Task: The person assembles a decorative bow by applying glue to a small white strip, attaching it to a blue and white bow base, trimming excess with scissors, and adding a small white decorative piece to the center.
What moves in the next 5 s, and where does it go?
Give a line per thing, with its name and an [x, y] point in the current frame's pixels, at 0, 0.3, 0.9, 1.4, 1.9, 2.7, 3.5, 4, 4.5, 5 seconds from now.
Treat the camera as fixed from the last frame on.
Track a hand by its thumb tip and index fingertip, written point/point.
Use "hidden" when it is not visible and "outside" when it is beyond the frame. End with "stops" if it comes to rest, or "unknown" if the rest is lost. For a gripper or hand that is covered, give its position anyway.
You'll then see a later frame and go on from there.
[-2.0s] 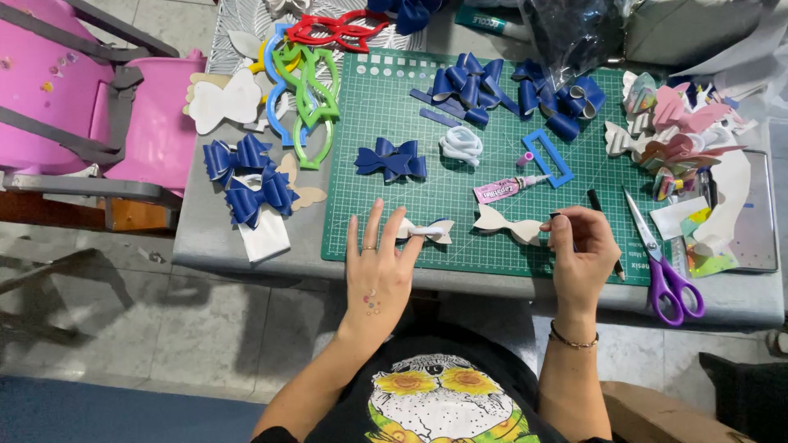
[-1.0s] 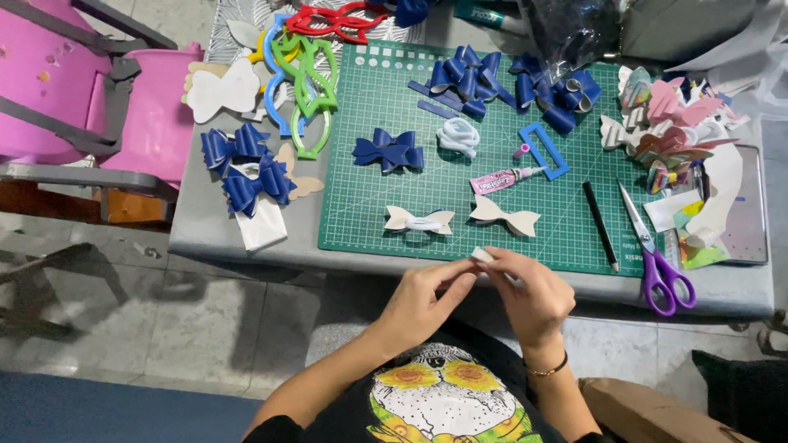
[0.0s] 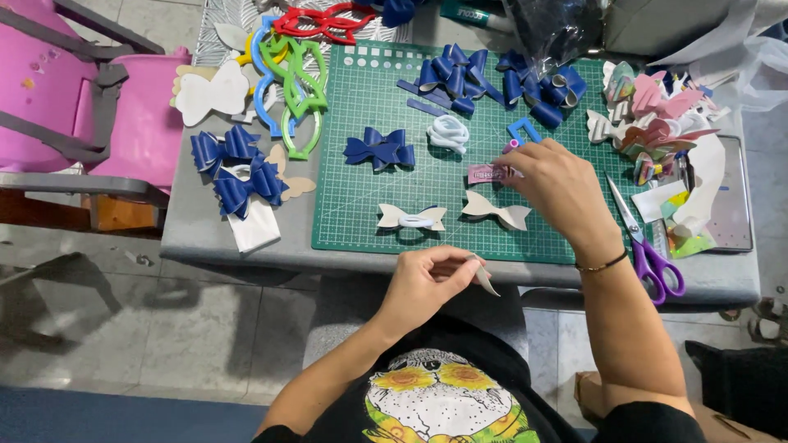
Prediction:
small white and navy strip: [485, 279] [492, 274] [498, 276] [498, 274] [501, 276] stops
pink glue tube: [495, 174] [547, 169] [568, 234] [579, 260] [576, 265] [579, 262] [578, 261] [584, 263] stops
left hand: [479, 264]/[483, 260] [481, 260]/[485, 258] [490, 261]/[490, 261] [491, 263]/[493, 264] [495, 273]/[498, 268] stops
right hand: [508, 180]/[504, 167] [546, 163]/[548, 163] [569, 236]/[561, 228] [564, 258]/[558, 255] [559, 263]/[552, 259] [560, 262]/[559, 255] [558, 261]/[557, 254] [568, 262]/[566, 257] [568, 258]/[568, 254] [569, 251]/[568, 247]

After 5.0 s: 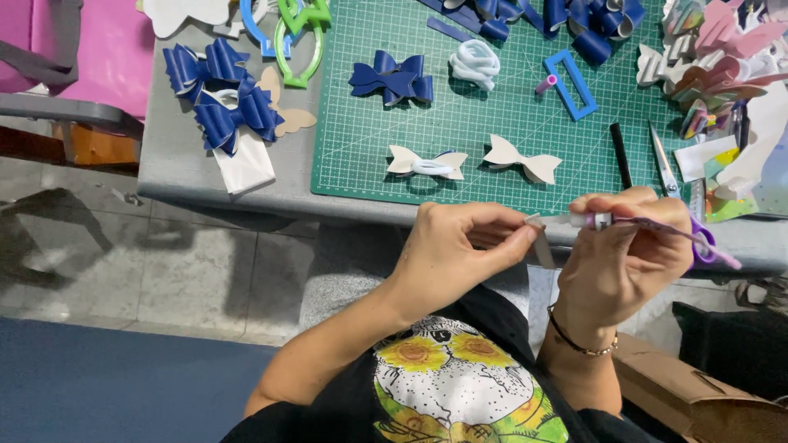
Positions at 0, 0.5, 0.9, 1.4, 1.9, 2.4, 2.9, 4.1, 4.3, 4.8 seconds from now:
small white and navy strip: [542, 245] [525, 239] [530, 232] [541, 221] [537, 214] [542, 226] [538, 216] [524, 172] [523, 171] [536, 186]
pink glue tube: [643, 223] [650, 170] [641, 165] [662, 229] [547, 299] [657, 232] [554, 297] [567, 215] [564, 213] [568, 220]
left hand: [533, 236]/[537, 231] [521, 225]/[526, 217] [530, 222]/[529, 212] [545, 226]/[545, 203] [532, 228]/[541, 207] [539, 232]/[547, 208] [532, 225]/[538, 206] [534, 206]/[542, 187] [531, 207]/[541, 191] [543, 227]/[552, 205]
right hand: [626, 214]/[622, 209] [637, 182]/[645, 157] [629, 179]/[636, 157] [645, 221]/[652, 216] [536, 279]/[559, 271] [636, 222]/[647, 221] [539, 277]/[562, 268] [583, 226]/[565, 215] [584, 223]/[573, 209] [568, 218]/[573, 210]

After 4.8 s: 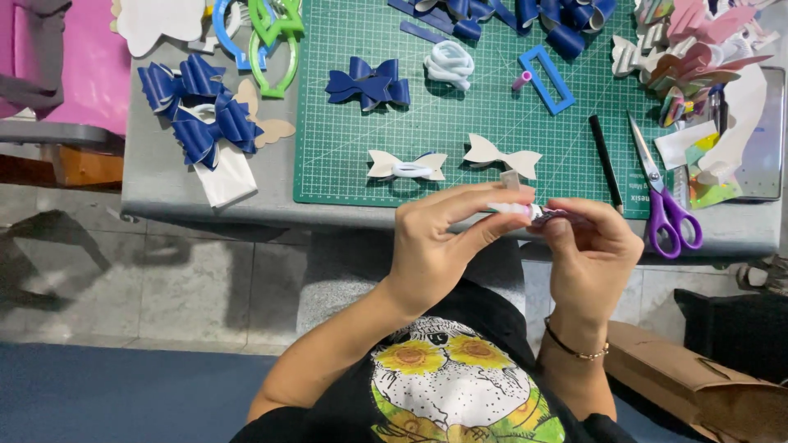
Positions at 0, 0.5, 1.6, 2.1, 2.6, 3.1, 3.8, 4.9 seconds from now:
small white and navy strip: [511, 182] [518, 192] [527, 198] [525, 192] [510, 202] [515, 209] [519, 210] [523, 211]
pink glue tube: [548, 214] [552, 223] [560, 229] [567, 220] [626, 199] [639, 219] [644, 219] [640, 206]
left hand: [520, 223]/[528, 200] [528, 233]/[536, 216] [536, 242]/[542, 214] [540, 238]/[545, 206] [517, 214]/[501, 180] [520, 219]/[519, 192] [517, 217]/[525, 195] [523, 223]/[527, 195]
right hand: [551, 212]/[556, 204] [548, 225]/[547, 221] [549, 222]/[552, 219] [567, 225]/[560, 211] [623, 200]/[617, 181] [615, 224]/[616, 204] [615, 211]/[616, 202] [613, 200]/[611, 188]

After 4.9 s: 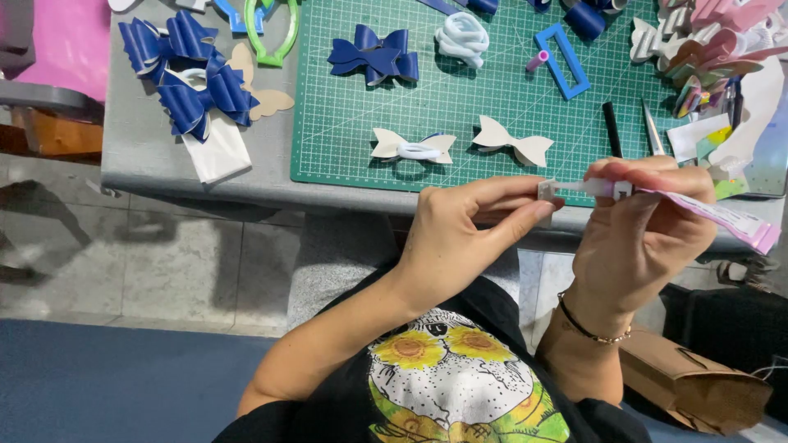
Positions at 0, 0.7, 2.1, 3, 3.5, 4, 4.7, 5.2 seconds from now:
small white and navy strip: [545, 201] [538, 198] [508, 200] [540, 182] [548, 168] [554, 175] [563, 175] [573, 183]
pink glue tube: [677, 201] [654, 234] [589, 119] stops
blue and white bow with white hair tie: [412, 148] [412, 148] [412, 148] [461, 149] [521, 154] [524, 156] [529, 152] [539, 159]
left hand: [545, 214]/[551, 185] [538, 207]/[542, 184] [447, 124]/[446, 109] [465, 155]/[458, 142] [509, 174]/[510, 140] [513, 176]/[518, 137] [521, 171]/[522, 141] [530, 165]/[531, 148]
right hand: [645, 193]/[640, 181] [614, 185]/[630, 181] [508, 196]/[521, 185] [548, 181]/[557, 175] [547, 166]/[566, 167] [522, 167]/[551, 165] [526, 158]/[551, 163] [535, 163]/[559, 164]

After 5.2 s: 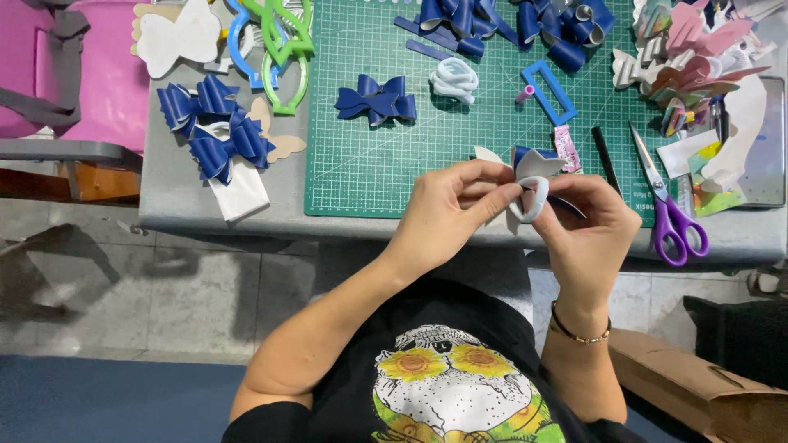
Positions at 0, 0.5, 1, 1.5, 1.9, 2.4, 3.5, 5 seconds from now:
blue and white bow with white hair tie: [527, 185] [524, 180] [519, 177] [527, 179] [527, 176] [523, 183] [534, 184] [542, 176]
left hand: [518, 191]/[519, 175] [516, 183]/[515, 168] [513, 179]/[516, 167] [519, 185]/[518, 171] [522, 183]/[515, 168] [524, 189]/[512, 178] [528, 193]/[521, 184] [529, 270]/[535, 192]
right hand: [525, 188]/[548, 187] [526, 180]/[547, 174] [524, 181]/[544, 172] [530, 173]/[553, 166] [523, 179]/[529, 180] [515, 187]/[529, 184] [537, 190]/[567, 162] [531, 217]/[586, 193]

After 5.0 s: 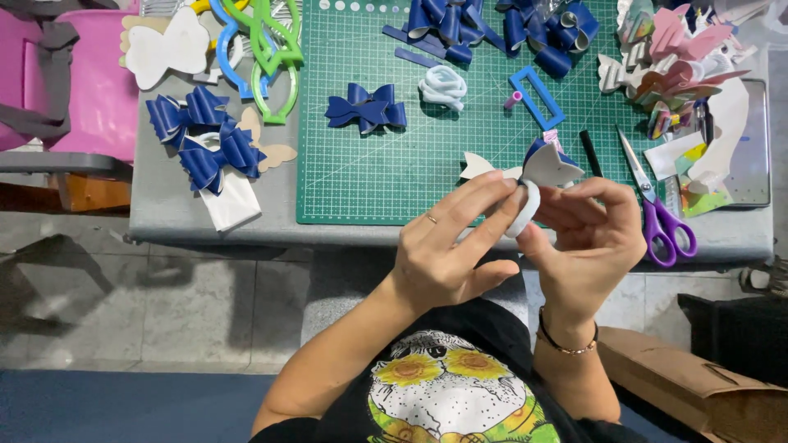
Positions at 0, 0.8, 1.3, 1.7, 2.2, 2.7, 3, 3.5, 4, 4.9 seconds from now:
small white and navy strip: hidden [546, 197] [547, 193] [549, 191] [520, 200] [505, 202] [500, 197] [509, 200] [527, 217] [528, 206]
blue and white bow with white hair tie: [527, 182] [528, 188] [523, 189] [521, 191] [499, 204] [485, 206] [480, 203] [483, 204] [496, 211] [495, 207]
purple-handled scissors: [653, 203] [653, 203] [653, 203] [653, 203] [653, 203] [654, 204] [624, 283] [520, 279] [514, 267] [508, 263]
left hand: [514, 276]/[519, 198] [522, 195]/[509, 179] [525, 194]/[520, 174] [516, 197]/[517, 182] [495, 208]/[490, 191] [486, 207]/[457, 222] [480, 203]/[476, 209] [488, 205]/[483, 213] [504, 217]/[489, 224] [502, 212]/[483, 220]
right hand: [518, 223]/[571, 198] [531, 197]/[568, 190] [531, 192]/[563, 183] [535, 188]/[574, 193] [527, 201]/[569, 191] [656, 244]/[680, 205] [569, 304]/[605, 286] [493, 311]/[540, 299] [491, 311]/[505, 293] [484, 301]/[500, 297]

